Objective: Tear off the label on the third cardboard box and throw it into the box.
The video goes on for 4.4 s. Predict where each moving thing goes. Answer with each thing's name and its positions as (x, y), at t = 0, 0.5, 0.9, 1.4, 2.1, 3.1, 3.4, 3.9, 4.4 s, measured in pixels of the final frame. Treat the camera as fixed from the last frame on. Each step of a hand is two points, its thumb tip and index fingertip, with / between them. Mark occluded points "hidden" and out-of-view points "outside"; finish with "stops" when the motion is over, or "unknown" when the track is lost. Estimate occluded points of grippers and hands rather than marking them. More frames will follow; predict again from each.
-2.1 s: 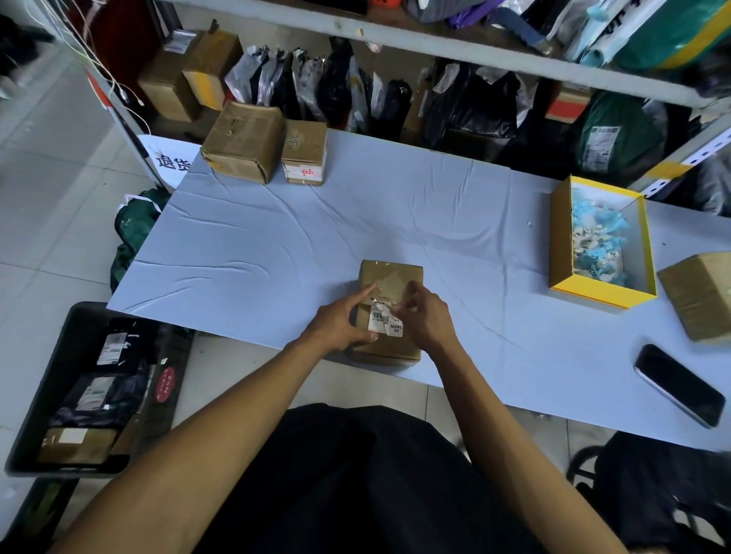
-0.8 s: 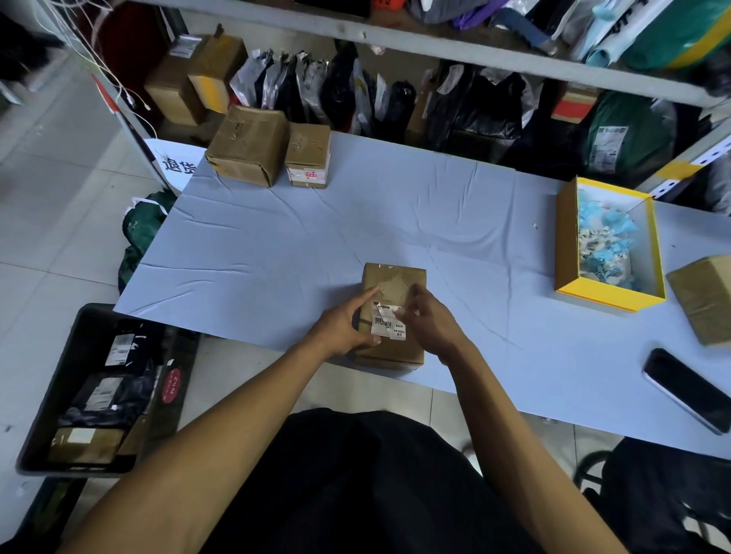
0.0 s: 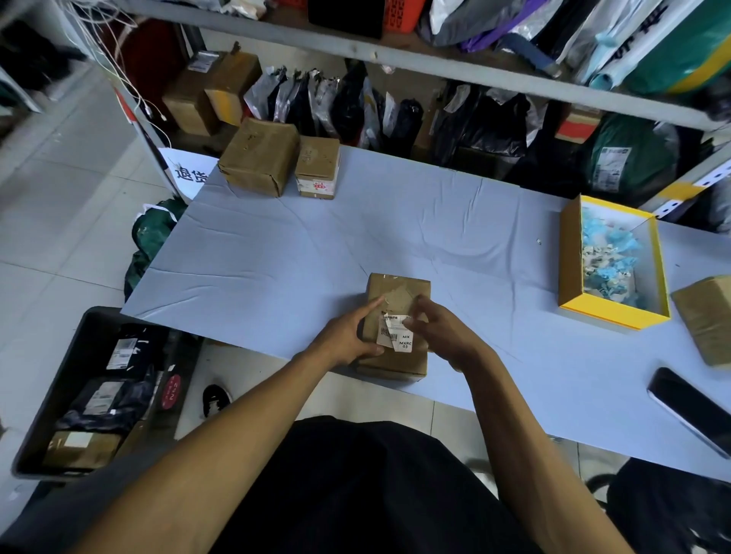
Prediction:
white barcode label: (395, 332) (413, 269) (419, 252) (418, 236) (411, 256) (417, 255) (418, 256) (417, 271) (433, 199)
left hand: (381, 350)/(382, 294) (387, 349)/(376, 285) (383, 354)/(378, 269) (394, 314)/(385, 265) (398, 319)/(393, 269) (395, 340)/(384, 275) (402, 320)/(384, 278) (373, 262)/(378, 277) (430, 206)/(438, 182)
right hand: (405, 319)/(412, 323) (411, 293)/(420, 278) (380, 341)/(414, 269) (398, 311)/(418, 244) (389, 342)/(413, 262) (402, 304)/(423, 259) (395, 329)/(423, 268) (426, 285)/(424, 271) (455, 197)/(448, 199)

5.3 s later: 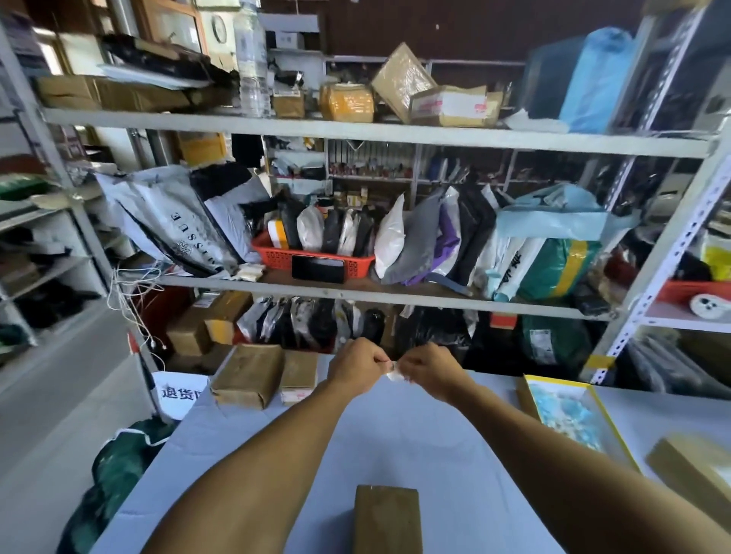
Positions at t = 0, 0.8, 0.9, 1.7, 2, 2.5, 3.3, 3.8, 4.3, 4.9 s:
white barcode label: (394, 371) (372, 359) (371, 363) (383, 374) (393, 373) (388, 371) (407, 394) (417, 388) hidden hidden
left hand: (389, 361)/(388, 363) (376, 362)/(366, 357) (376, 365)/(362, 356) (385, 366)/(377, 371) (392, 383)/(387, 374) (384, 378)/(384, 377) (412, 391)/(405, 399) (422, 388)/(411, 393) (420, 400)/(413, 404) (599, 437)/(588, 426)
right hand: (403, 368)/(409, 383) (381, 363)/(375, 366) (378, 366)/(373, 369) (389, 376)/(382, 369) (401, 372)/(399, 373) (396, 379)/(391, 373) (409, 410)/(412, 403) (423, 389)/(423, 389) (456, 397)/(448, 396) (652, 449)/(639, 457)

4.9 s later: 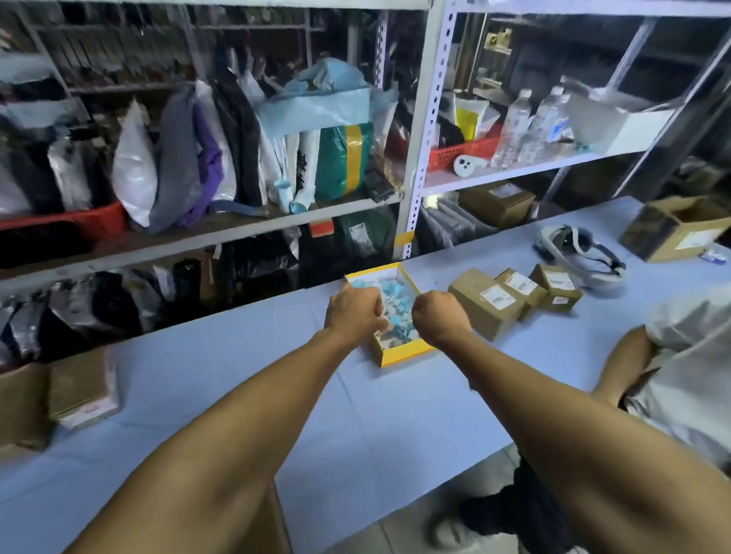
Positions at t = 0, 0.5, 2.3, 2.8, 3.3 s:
brown cardboard box: (270, 525) hidden (245, 504) (205, 445) (168, 390)
left hand: (387, 321)/(377, 316) (405, 307)/(396, 299) outside/(200, 481) unknown
right hand: (426, 312)/(421, 321) (428, 297)/(427, 301) (244, 484)/(250, 438) unknown

